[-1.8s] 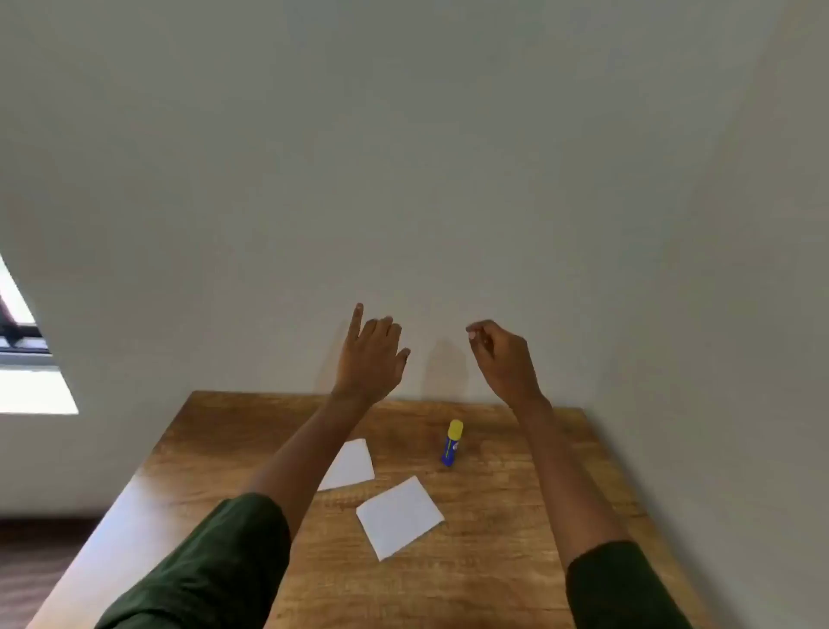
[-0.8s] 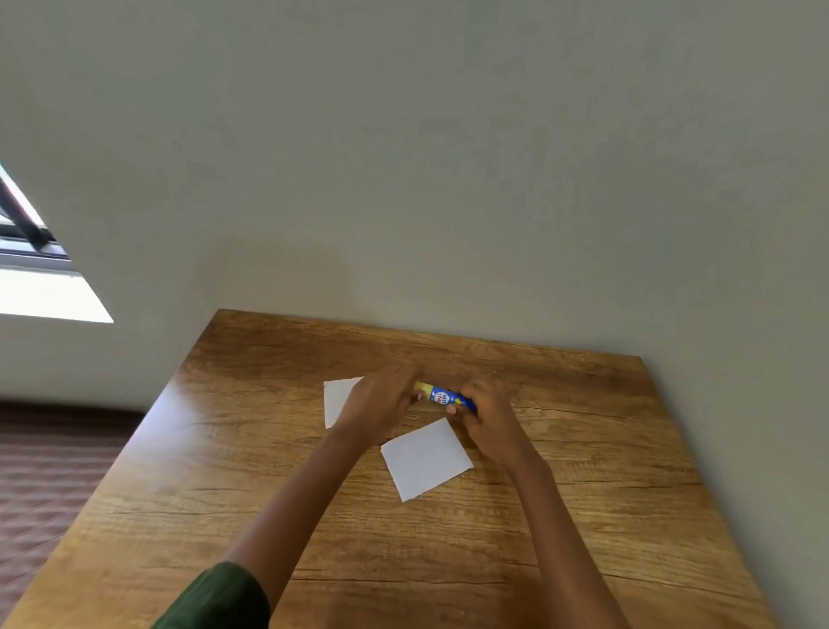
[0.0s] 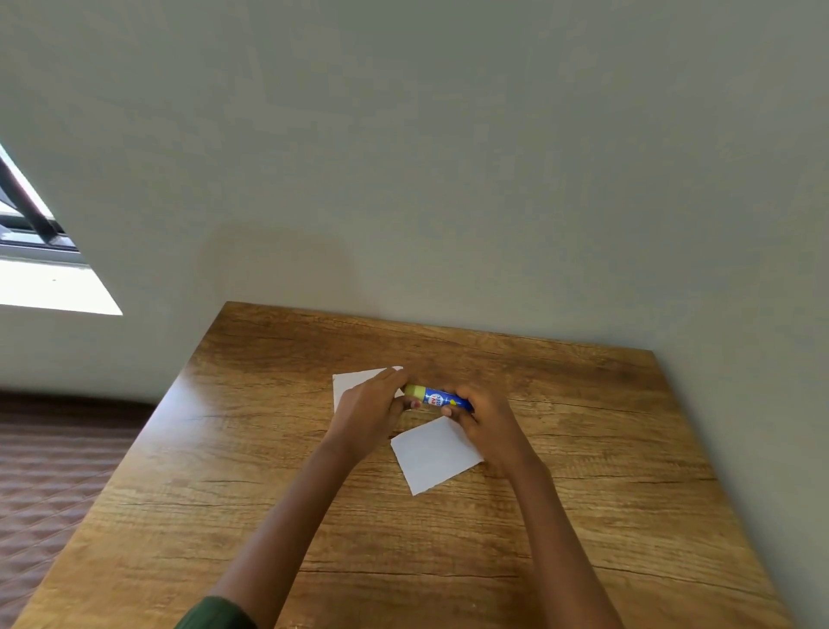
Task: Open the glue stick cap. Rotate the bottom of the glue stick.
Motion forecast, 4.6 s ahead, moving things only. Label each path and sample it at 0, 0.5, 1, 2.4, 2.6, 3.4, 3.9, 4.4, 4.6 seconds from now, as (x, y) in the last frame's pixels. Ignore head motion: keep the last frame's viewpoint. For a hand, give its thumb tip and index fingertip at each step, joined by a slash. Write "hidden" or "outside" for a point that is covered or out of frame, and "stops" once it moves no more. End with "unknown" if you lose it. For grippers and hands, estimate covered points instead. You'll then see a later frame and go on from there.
blue glue stick: (443, 398) (463, 385) (521, 367) (438, 376) (437, 380) (446, 386) (454, 385) (450, 379) (447, 380)
yellow glue stick cap: (414, 392) (438, 378) (404, 355) hidden hidden hidden (430, 381) hidden hidden
left hand: (414, 391)/(413, 380) (435, 376)/(436, 366) (407, 361)/(409, 351) (438, 367)/(433, 357) (442, 372)/(438, 363) (448, 378)/(449, 358) (447, 381)/(460, 367) (444, 377)/(450, 355) (439, 380)/(450, 357)
right hand: (443, 403)/(442, 382) (462, 388)/(460, 377) (516, 372)/(517, 360) (428, 393)/(442, 366) (423, 399)/(442, 387) (419, 403)/(442, 389) (440, 397)/(439, 406) (432, 392)/(452, 387) (432, 396)/(445, 385)

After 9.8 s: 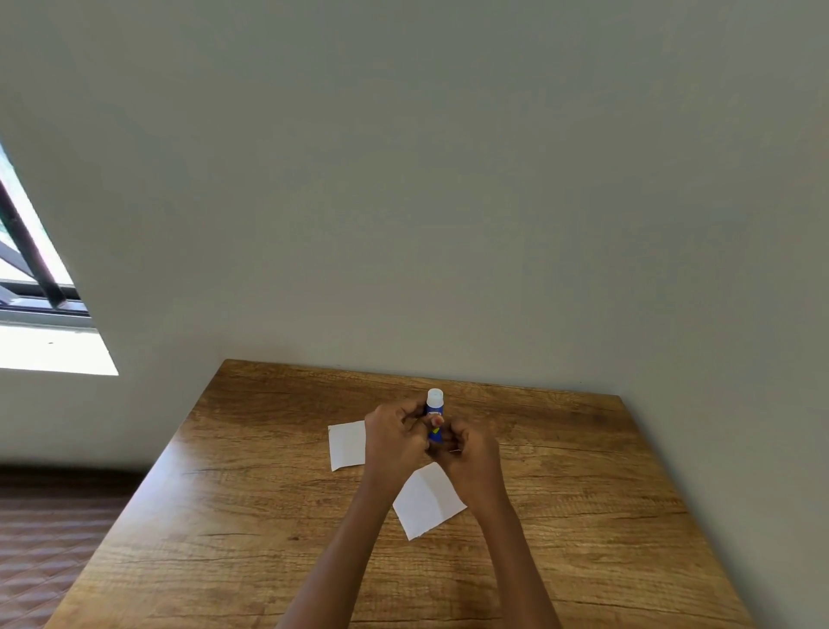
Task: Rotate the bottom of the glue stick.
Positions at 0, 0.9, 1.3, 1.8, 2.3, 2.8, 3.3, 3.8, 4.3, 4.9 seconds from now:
blue glue stick: (435, 416) (432, 416) (432, 419) (436, 420) (436, 415) (427, 413) (425, 412) (427, 412) (421, 413) (408, 416)
left hand: (426, 418)/(437, 407) (426, 416)/(434, 400) (424, 420)/(434, 406) (423, 424)/(436, 409) (429, 416)/(434, 399) (424, 414)/(429, 396) (422, 412)/(426, 398) (424, 414)/(427, 400) (421, 409)/(418, 397) (412, 420)/(407, 406)
right hand: (419, 443)/(425, 431) (411, 441)/(432, 431) (425, 446)/(425, 436) (422, 444)/(432, 440) (422, 441)/(435, 431) (411, 439)/(430, 419) (418, 437)/(422, 421) (419, 439)/(421, 431) (404, 441)/(423, 428) (402, 434)/(414, 406)

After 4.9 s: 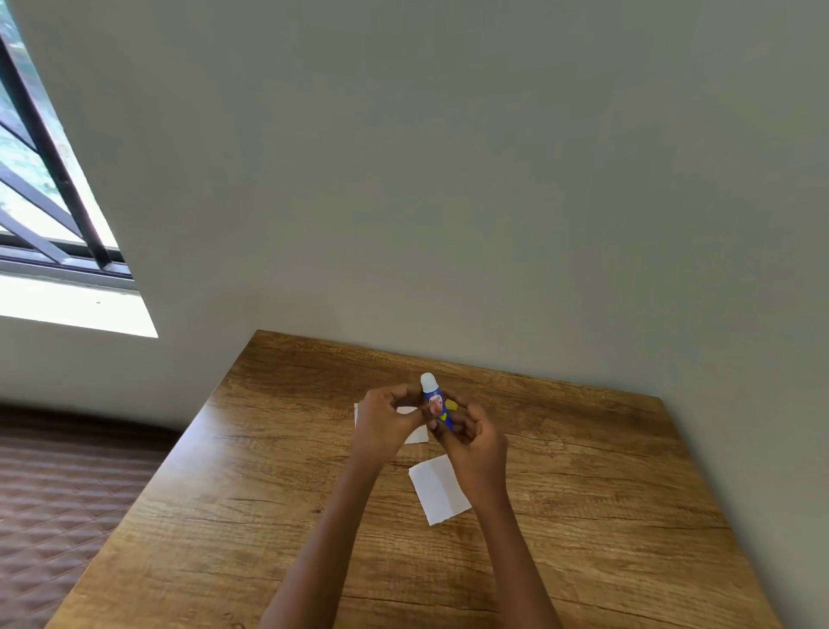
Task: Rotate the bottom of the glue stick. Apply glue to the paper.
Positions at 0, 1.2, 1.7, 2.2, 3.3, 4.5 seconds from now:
blue glue stick: (437, 402) (403, 413) (387, 421) (391, 423) (436, 413) (415, 389)
left hand: (440, 406)/(435, 392) (377, 425)/(337, 384) (379, 432)/(350, 381) (382, 430)/(352, 382) (381, 431)/(356, 383) (375, 419)/(375, 408)
right hand: (429, 420)/(443, 393) (396, 424)/(402, 402) (377, 426)/(384, 408) (380, 427)/(389, 409) (428, 416)/(438, 403) (420, 395)/(420, 387)

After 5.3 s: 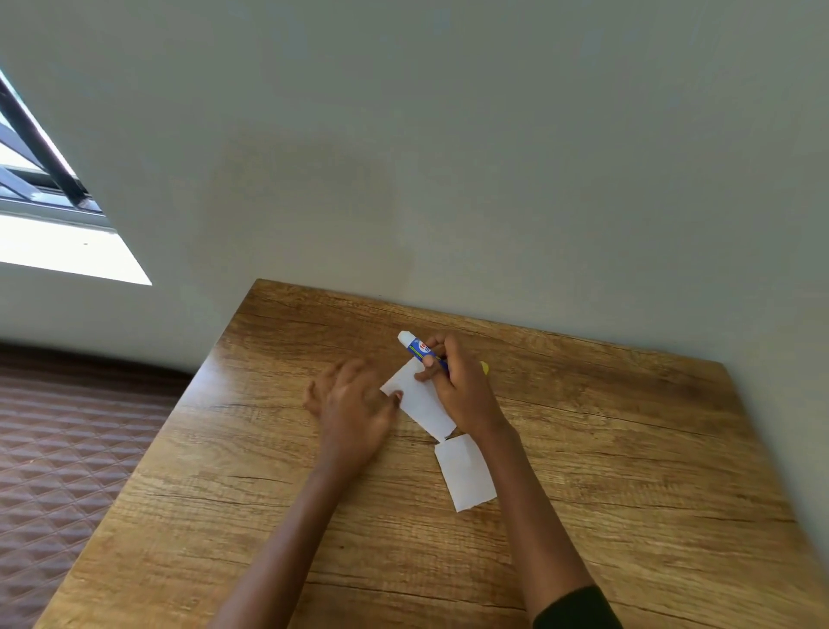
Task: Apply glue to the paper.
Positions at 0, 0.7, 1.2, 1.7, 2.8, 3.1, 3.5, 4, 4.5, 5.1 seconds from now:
blue glue stick: (422, 351) (418, 385) (414, 384) (433, 371) (431, 379) (441, 365) (429, 363) (426, 390) (414, 398) (439, 383)
left hand: (402, 388)/(388, 365) (409, 391)/(356, 344) (407, 391)/(356, 345) (405, 390)/(355, 345) (407, 394)/(396, 361) (417, 397)/(408, 399) (420, 421)/(418, 411) (404, 404)/(365, 352) (405, 402)/(367, 354) (406, 404)/(373, 350)
right hand: (428, 356)/(426, 347) (412, 388)/(413, 372) (408, 388)/(409, 372) (423, 373)/(431, 359) (429, 381)/(434, 377) (444, 367)/(448, 361) (431, 365)/(436, 356) (424, 394)/(426, 385) (408, 401)/(411, 391) (435, 385)/(438, 371)

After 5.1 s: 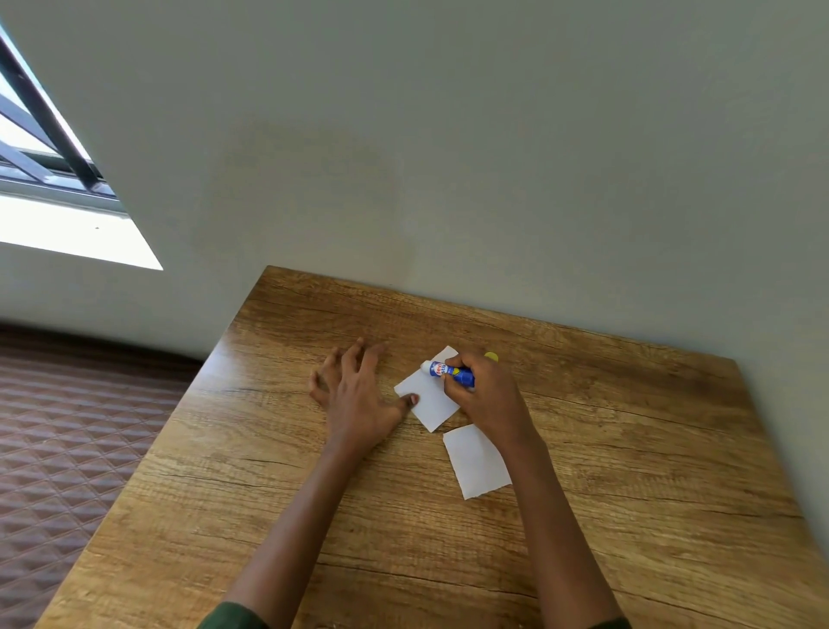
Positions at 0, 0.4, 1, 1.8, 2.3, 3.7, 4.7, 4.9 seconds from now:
blue glue stick: (448, 372) (460, 364) (476, 354) (455, 364) (440, 367) (445, 364) (568, 365) (607, 382)
left hand: (415, 392)/(382, 339) (414, 393)/(381, 341) (412, 395)/(422, 369) (409, 384)/(385, 348) (417, 381)/(377, 336) (417, 383)/(377, 338) (419, 385)/(391, 346) (419, 386)/(398, 355)
right hand: (445, 375)/(448, 360) (455, 366)/(460, 352) (472, 354)/(479, 347) (458, 367)/(461, 355) (437, 368)/(440, 353) (440, 363)/(444, 348) (558, 378)/(577, 359) (590, 386)/(614, 377)

